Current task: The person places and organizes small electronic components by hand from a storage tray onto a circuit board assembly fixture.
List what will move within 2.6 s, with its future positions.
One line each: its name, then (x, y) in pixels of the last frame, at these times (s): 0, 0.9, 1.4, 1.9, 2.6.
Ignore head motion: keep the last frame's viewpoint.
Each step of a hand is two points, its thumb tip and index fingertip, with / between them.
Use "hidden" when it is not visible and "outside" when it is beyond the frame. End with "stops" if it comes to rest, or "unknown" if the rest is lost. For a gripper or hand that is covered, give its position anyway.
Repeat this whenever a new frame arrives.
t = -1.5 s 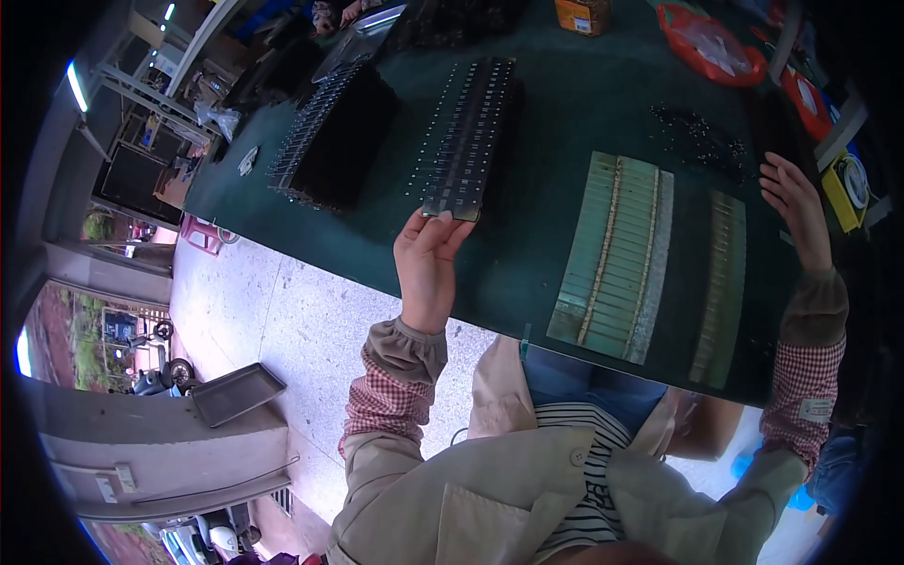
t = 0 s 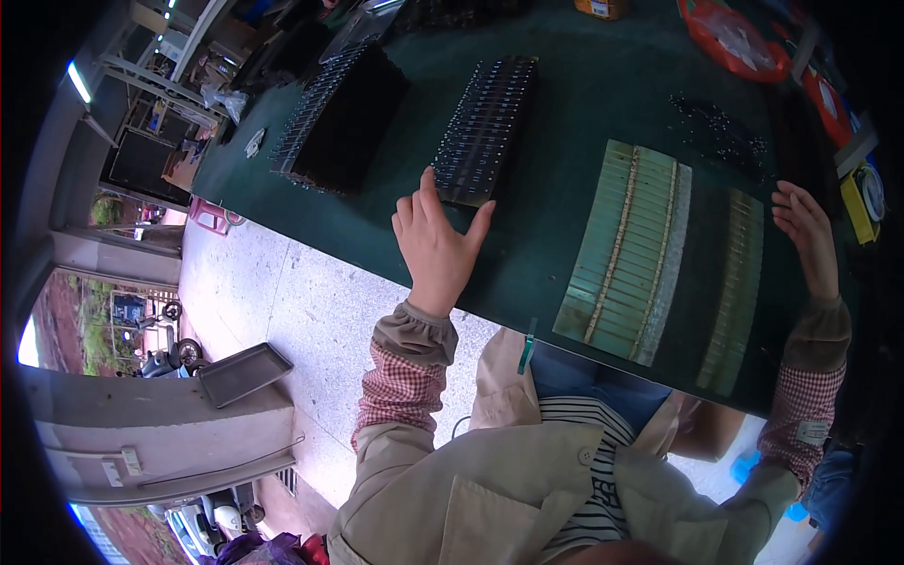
flat brown strip: hidden (796, 144) (796, 144) (782, 124) (816, 145)
left hand: (483, 203)/(431, 175) (473, 205)/(427, 178) (567, 229)/(565, 194) (636, 283)/(650, 260) (635, 288)/(650, 265)
right hand: (793, 191)/(778, 182) (791, 206)/(776, 199) (817, 235)/(818, 226) (764, 148)/(789, 137) (824, 161)/(844, 152)

